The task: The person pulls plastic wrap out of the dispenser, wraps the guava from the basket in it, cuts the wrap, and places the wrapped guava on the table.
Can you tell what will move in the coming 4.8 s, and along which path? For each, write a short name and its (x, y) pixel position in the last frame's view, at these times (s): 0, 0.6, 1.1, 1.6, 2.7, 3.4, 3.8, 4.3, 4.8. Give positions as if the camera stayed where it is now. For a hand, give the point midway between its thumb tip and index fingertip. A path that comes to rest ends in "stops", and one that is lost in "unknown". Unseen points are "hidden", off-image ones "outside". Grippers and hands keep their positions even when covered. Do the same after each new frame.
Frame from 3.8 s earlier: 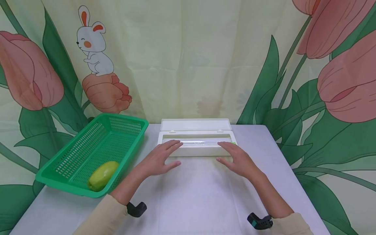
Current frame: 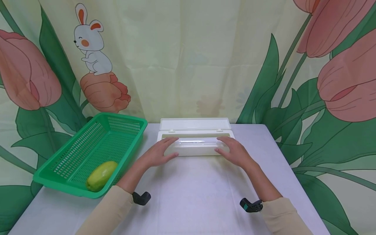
left hand: (180, 147) (180, 147) (181, 145) (181, 144) (176, 139) (174, 137) (172, 138) stops
right hand: (218, 144) (219, 143) (219, 142) (219, 141) (221, 139) (223, 137) (225, 138) stops

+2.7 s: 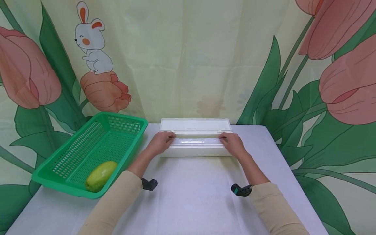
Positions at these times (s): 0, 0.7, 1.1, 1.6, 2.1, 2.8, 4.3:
left hand: (177, 140) (174, 138) (172, 138) (170, 138) stops
right hand: (222, 140) (224, 138) (226, 139) (227, 138) stops

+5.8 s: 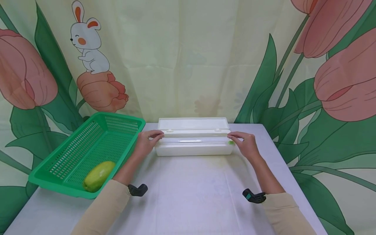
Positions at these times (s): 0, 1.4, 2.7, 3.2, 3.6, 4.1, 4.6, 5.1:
left hand: (165, 135) (163, 135) (161, 135) (160, 135) (159, 135) (158, 134) stops
right hand: (232, 136) (234, 135) (237, 134) (239, 134) (241, 134) (242, 134) (244, 135) (246, 135)

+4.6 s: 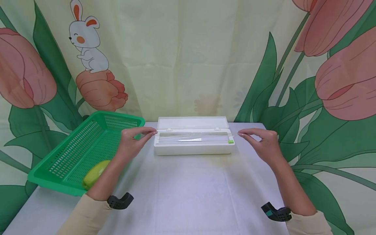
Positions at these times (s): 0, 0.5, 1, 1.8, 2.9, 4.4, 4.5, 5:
left hand: (156, 133) (155, 133) (154, 133) (152, 134) (149, 134) (139, 136) (139, 137) (136, 138)
right hand: (244, 134) (246, 134) (247, 135) (250, 136) (256, 138) (268, 147) (269, 147) (274, 150)

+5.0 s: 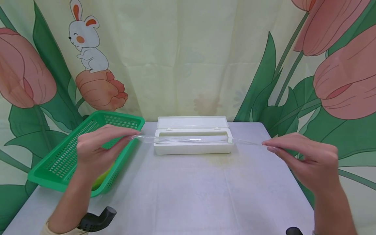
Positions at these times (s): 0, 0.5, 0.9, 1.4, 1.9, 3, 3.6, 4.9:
clear plastic wrap: (197, 140) (198, 139) (198, 140) (197, 142) (197, 146) (196, 155) (195, 160) (196, 163)
left hand: (136, 137) (136, 136) (138, 135) (141, 138) (150, 143) (153, 153) (155, 158) (155, 166)
right hand: (272, 149) (272, 146) (269, 146) (263, 146) (257, 148) (249, 158) (244, 160) (246, 168)

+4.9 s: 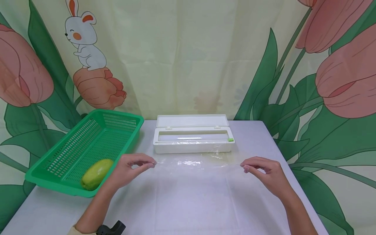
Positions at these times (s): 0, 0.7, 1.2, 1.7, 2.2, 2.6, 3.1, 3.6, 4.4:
clear plastic wrap: (196, 163) (195, 168) (194, 174) (193, 179) (193, 181) stops
left hand: (154, 166) (154, 163) (158, 176) (157, 169) (170, 180) (169, 187) (167, 187) (167, 177) (173, 166)
right hand: (247, 168) (246, 177) (243, 183) (235, 178) (223, 184) (220, 189) (224, 191) (224, 179) (218, 160)

